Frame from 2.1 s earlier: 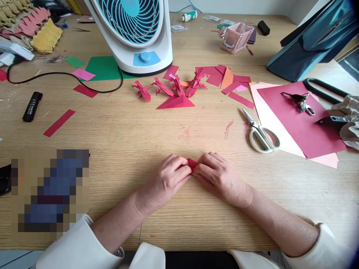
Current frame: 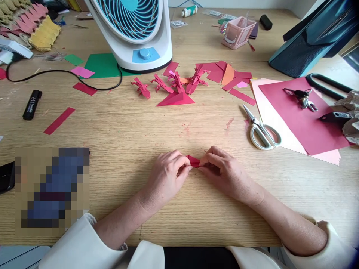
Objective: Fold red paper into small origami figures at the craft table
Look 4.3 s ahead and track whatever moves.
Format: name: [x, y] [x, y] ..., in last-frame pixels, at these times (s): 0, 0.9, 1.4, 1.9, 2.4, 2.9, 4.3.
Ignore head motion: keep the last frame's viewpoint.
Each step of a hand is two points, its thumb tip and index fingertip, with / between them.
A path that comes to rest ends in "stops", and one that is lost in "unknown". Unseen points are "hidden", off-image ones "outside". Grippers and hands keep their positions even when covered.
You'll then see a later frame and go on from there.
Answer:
left hand: [188, 166]/[187, 171] [187, 164]/[185, 169] [187, 164]/[185, 169] [187, 164]/[185, 168] [187, 164]/[185, 168] [188, 163]/[186, 168] [182, 162]/[180, 165]
right hand: [204, 166]/[202, 170] [203, 164]/[204, 169] [206, 165]/[205, 169] [206, 164]/[208, 167] [211, 160]/[211, 164] [199, 173]/[193, 169] [202, 175]/[191, 167]

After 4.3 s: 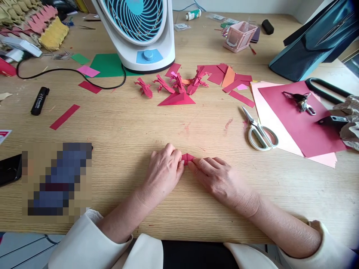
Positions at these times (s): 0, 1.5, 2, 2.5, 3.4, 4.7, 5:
small folded red paper: [188, 158] [189, 160] [193, 156] [200, 150] [200, 156] [200, 160] [199, 160]
left hand: [180, 160]/[178, 163] [179, 180]/[187, 164] [189, 159]/[190, 157] [209, 153]/[203, 154] [207, 150]/[202, 158] [204, 155]/[200, 157] [201, 158]/[200, 161]
right hand: [199, 173]/[189, 165] [201, 174]/[195, 169] [212, 161]/[201, 158] [205, 156]/[205, 159] [203, 159]/[207, 164] stops

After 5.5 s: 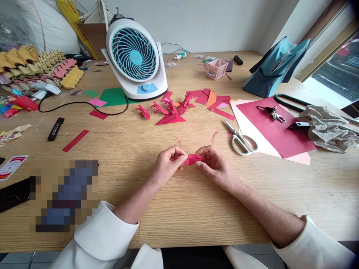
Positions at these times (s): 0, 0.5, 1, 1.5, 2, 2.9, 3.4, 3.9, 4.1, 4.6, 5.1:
small folded red paper: [191, 159] [190, 163] [191, 165] [188, 169] [187, 170] [187, 171] [185, 170] [186, 170] [184, 170] stops
left hand: [189, 155]/[186, 159] [190, 161]/[191, 163] [187, 163]/[188, 165] [189, 163]/[189, 166] [187, 169]/[189, 170] [185, 174]/[185, 175] [185, 173]/[183, 176] [183, 172]/[182, 175] [183, 172]/[181, 175] [178, 172]/[177, 175] [179, 171]/[178, 174]
right hand: [197, 162]/[197, 157] [194, 163]/[195, 164] [196, 162]/[197, 165] [192, 170]/[190, 168] [191, 175]/[192, 179] [189, 175]/[188, 176] [190, 174]/[190, 178] [189, 173]/[190, 177] [188, 174]/[188, 176] [190, 173]/[190, 177] [191, 171]/[190, 175]

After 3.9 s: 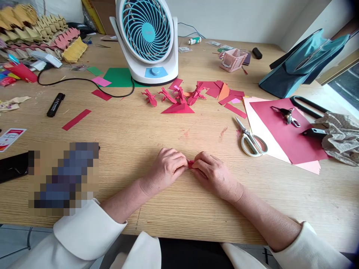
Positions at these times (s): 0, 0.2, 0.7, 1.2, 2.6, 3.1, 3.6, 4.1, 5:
left hand: [187, 166]/[186, 169] [187, 165]/[185, 169] [182, 165]/[181, 168] [183, 164]/[182, 167] [185, 163]/[186, 165] [185, 161]/[186, 165] [180, 160]/[182, 164] [179, 160]/[180, 164] [176, 157]/[176, 160]
right hand: [193, 168]/[194, 171] [193, 168]/[192, 171] [195, 167]/[194, 172] [196, 165]/[194, 169] [195, 164]/[194, 167] [195, 163]/[195, 167] [196, 163]/[194, 165] [196, 162]/[195, 163] [196, 161]/[194, 161]

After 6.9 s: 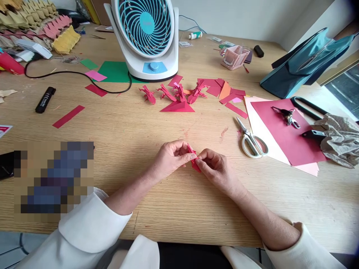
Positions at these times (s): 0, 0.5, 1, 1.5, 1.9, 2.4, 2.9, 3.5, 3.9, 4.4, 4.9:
left hand: [198, 156]/[193, 156] [198, 156]/[193, 156] [202, 160]/[194, 162] [201, 160]/[196, 161] [201, 158]/[195, 160] [200, 158]/[191, 163] [197, 157]/[192, 160] [199, 157]/[190, 160] [198, 156]/[186, 160] [191, 143]/[187, 148] [196, 154]/[192, 157]
right hand: [194, 160]/[197, 166] [191, 162]/[197, 166] [193, 162]/[198, 166] [194, 162]/[199, 167] [192, 162]/[197, 166] [192, 162]/[195, 166] [192, 163]/[198, 168] [192, 166]/[198, 171] [192, 167]/[199, 172] [193, 165]/[199, 170] [194, 163]/[196, 166]

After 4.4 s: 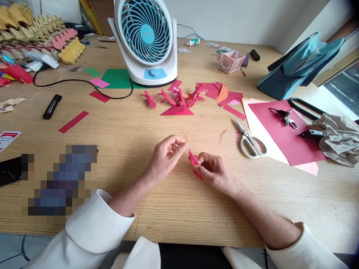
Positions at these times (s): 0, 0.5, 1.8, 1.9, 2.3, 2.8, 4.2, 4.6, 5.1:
small folded red paper: [195, 163] [192, 159] [192, 156] [192, 155] [190, 153] [192, 158] [197, 157] stops
left hand: [190, 145]/[187, 150] [196, 155]/[192, 158] [198, 153]/[192, 158] [197, 153]/[192, 158] [193, 148]/[188, 153] [195, 160]/[191, 161] [200, 161]/[193, 165] stops
right hand: [193, 165]/[199, 171] [193, 164]/[195, 167] [192, 163]/[196, 168] [192, 164]/[198, 168] [192, 164]/[196, 164] [196, 162]/[199, 166] [198, 157]/[199, 162] [206, 150]/[198, 159] [198, 157]/[199, 161]

